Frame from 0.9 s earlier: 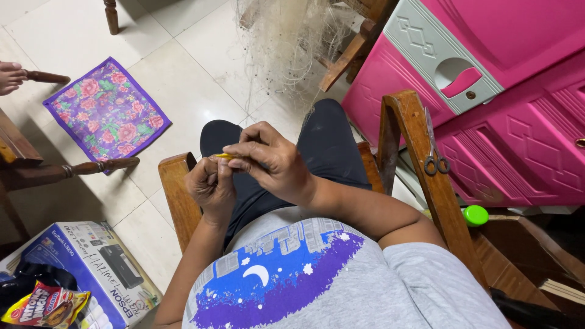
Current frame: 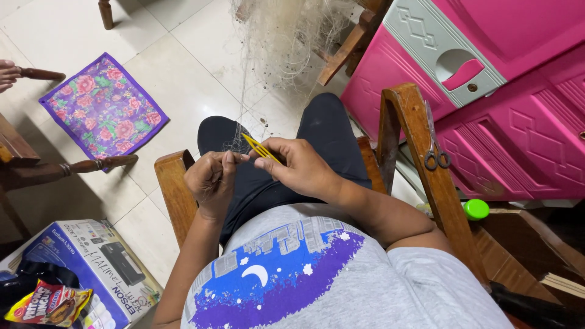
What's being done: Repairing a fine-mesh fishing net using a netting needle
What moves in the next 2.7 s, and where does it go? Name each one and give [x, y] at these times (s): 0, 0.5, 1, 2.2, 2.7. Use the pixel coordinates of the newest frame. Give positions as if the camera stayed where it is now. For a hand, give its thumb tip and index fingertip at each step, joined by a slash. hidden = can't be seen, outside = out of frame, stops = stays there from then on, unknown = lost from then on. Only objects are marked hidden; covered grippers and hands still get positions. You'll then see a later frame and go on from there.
yellow netting needle: [262, 151] [256, 159] [268, 183] [239, 155] [232, 160]
left hand: [230, 152]/[220, 186] [238, 144]/[215, 178] [209, 148]/[199, 170] [186, 167]/[201, 160] [178, 158]/[211, 159]
right hand: [257, 160]/[254, 159] [253, 166]/[251, 167] [257, 186]/[231, 181] [241, 154]/[235, 150] [233, 159]/[229, 158]

